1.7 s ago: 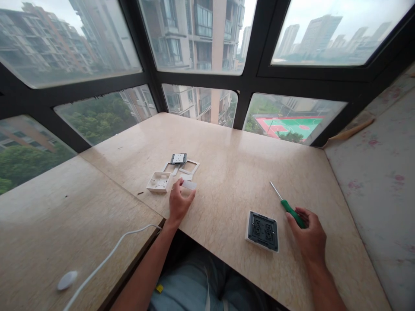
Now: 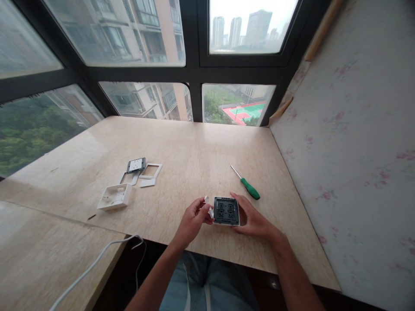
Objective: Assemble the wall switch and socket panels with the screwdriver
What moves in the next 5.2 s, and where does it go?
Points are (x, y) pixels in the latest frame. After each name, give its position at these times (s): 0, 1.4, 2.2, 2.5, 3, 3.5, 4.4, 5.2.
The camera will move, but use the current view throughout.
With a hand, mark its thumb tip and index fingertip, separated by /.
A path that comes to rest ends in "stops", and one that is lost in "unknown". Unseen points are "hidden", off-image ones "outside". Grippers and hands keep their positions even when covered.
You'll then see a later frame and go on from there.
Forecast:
switch box with dark mechanism: (226, 212) (230, 209) (230, 210) (231, 207) (233, 206) (231, 206) stops
white switch rocker: (209, 208) (220, 209) (224, 203) (226, 201) (230, 199) (229, 200) (230, 200) (232, 202)
left hand: (213, 204)/(212, 202) (224, 207)/(222, 204) (226, 208)/(225, 208) (228, 214)/(230, 205) (235, 220)/(232, 201) (239, 220)/(234, 201) (238, 220)/(233, 196) (244, 229)/(234, 198)
right hand: (233, 226)/(230, 193) (228, 223)/(236, 196) (227, 225)/(235, 195) (228, 222)/(236, 193) (230, 221)/(238, 191) stops

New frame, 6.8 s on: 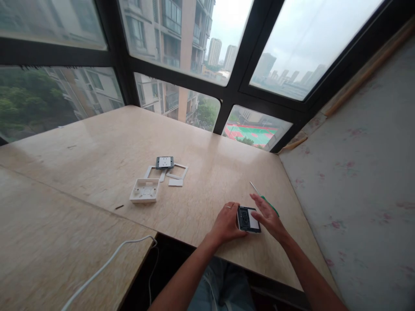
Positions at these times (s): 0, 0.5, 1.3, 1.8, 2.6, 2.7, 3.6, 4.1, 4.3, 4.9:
white switch rocker: (175, 182) (174, 183) (186, 192) (188, 191) (257, 204) (261, 209) (253, 217) (253, 221) (253, 220) (246, 214)
left hand: (246, 234)/(242, 206) (245, 227)/(242, 211) (250, 233)/(243, 217) (245, 227)/(241, 207) (248, 230)/(242, 203) (248, 229)/(241, 200) (252, 231)/(249, 204) (253, 231)/(250, 204) (253, 231)/(249, 204) (247, 225)/(241, 202)
right hand: (252, 211)/(252, 194) (173, 189)/(174, 184) (195, 198)/(186, 202) (188, 196)/(189, 192) (262, 200)/(254, 198) (267, 206)/(259, 202) (254, 214)/(250, 210) (253, 215)/(250, 212) (253, 216)/(249, 215) (245, 223)/(243, 213)

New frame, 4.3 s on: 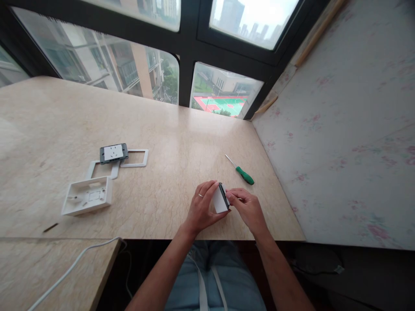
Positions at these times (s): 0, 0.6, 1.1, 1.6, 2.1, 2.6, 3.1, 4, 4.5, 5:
white switch rocker: (228, 197) (221, 193) (220, 193) (222, 195) stops
white switch trim frame: (134, 158) (134, 158) (134, 158) (134, 158) (134, 158) (134, 158) (134, 158) (143, 159) (177, 154) (230, 192)
left hand: (229, 208)/(221, 183) (222, 204)/(213, 182) (222, 207)/(214, 180) (219, 208)/(219, 183) (218, 207)/(217, 184) (194, 208)/(194, 187) (120, 173)/(118, 146) (138, 170)/(150, 147) (175, 168)/(180, 139) (223, 205)/(234, 173)
right hand: (227, 193)/(224, 193) (219, 203)/(217, 192) (216, 209)/(218, 190) (215, 209)/(219, 190) (215, 210)/(219, 190) (214, 213)/(220, 190) (248, 215)/(247, 197) (246, 217)/(247, 204) stops

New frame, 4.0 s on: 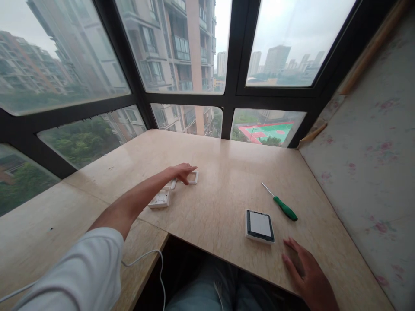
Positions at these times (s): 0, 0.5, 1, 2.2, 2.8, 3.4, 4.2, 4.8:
white switch rocker: (265, 225) (265, 225) (265, 225) (265, 225) (265, 225) (261, 222) stops
white switch trim frame: (192, 177) (215, 175) (259, 217) (261, 223) (260, 223) (256, 221) stops
left hand: (187, 184)/(197, 169) (212, 185)/(218, 164) (252, 228)/(265, 198) (257, 238)/(265, 204) (253, 241)/(252, 202) (251, 241)/(248, 202) (251, 238)/(247, 202) (250, 236)/(246, 208)
right hand: (285, 257)/(286, 241) (285, 256)/(286, 240) (287, 255)/(287, 238) (287, 255)/(287, 239) (287, 250)/(290, 236) (249, 225)/(269, 210) (247, 224)/(263, 209) (246, 223)/(266, 211)

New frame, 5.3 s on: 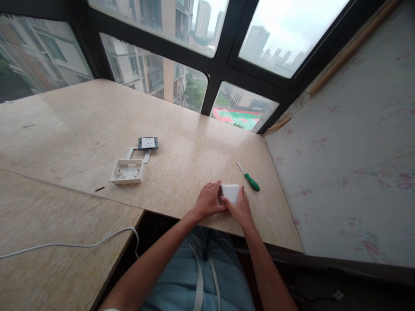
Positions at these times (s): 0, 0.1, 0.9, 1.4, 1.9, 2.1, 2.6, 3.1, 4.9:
switch box with dark mechanism: (231, 194) (231, 194) (239, 198) (238, 196) (235, 194) (234, 193) (234, 196) (239, 197) (286, 206)
white switch rocker: (234, 193) (234, 193) (243, 198) (242, 197) (239, 195) (237, 193) (238, 195) (244, 196) (292, 206)
white switch rocker: (228, 192) (229, 193) (239, 199) (238, 198) (235, 196) (233, 193) (231, 193) (235, 196) (285, 203)
white switch trim frame: (231, 193) (231, 193) (241, 198) (239, 197) (236, 194) (235, 192) (234, 195) (239, 196) (288, 205)
left hand: (227, 207)/(223, 181) (228, 208)/(223, 180) (234, 210)/(236, 188) (233, 209)/(235, 187) (232, 208)/(231, 185) (232, 208)/(229, 183) (231, 207)/(225, 182) (235, 206)/(226, 183) (281, 213)/(278, 206)
right hand: (223, 196)/(241, 185) (223, 197)/(242, 186) (232, 197)/(244, 189) (230, 196)/(245, 188) (226, 194)/(242, 185) (226, 194)/(241, 185) (246, 196)/(241, 189) (252, 203)/(247, 195) (292, 219)/(296, 217)

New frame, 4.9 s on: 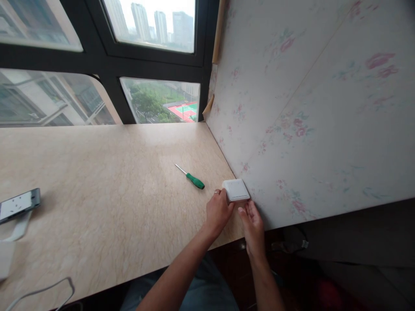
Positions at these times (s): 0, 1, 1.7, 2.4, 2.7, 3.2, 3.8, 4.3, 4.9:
white open mounting box: (6, 259) (6, 259) (5, 262) (129, 225) (153, 219) (131, 229) stops
gray and white socket panel: (17, 206) (17, 206) (17, 206) (17, 206) (17, 206) (17, 206) (16, 210) (27, 203) (161, 199)
left hand: (231, 202)/(228, 196) (165, 230)/(171, 223) (11, 270)/outside (146, 232)/(95, 226) (171, 223)/(134, 212) (144, 243)/(124, 221) (122, 253)/(125, 247) (117, 250)/(124, 243) (114, 247)/(123, 243)
right hand: (240, 207)/(248, 197) (226, 218)/(230, 208) (149, 242)/(152, 236) (172, 225)/(174, 220) (178, 224)/(179, 219) (155, 202)/(157, 198) (29, 227)/(23, 188) (37, 218)/(33, 178) (165, 217)/(167, 185)

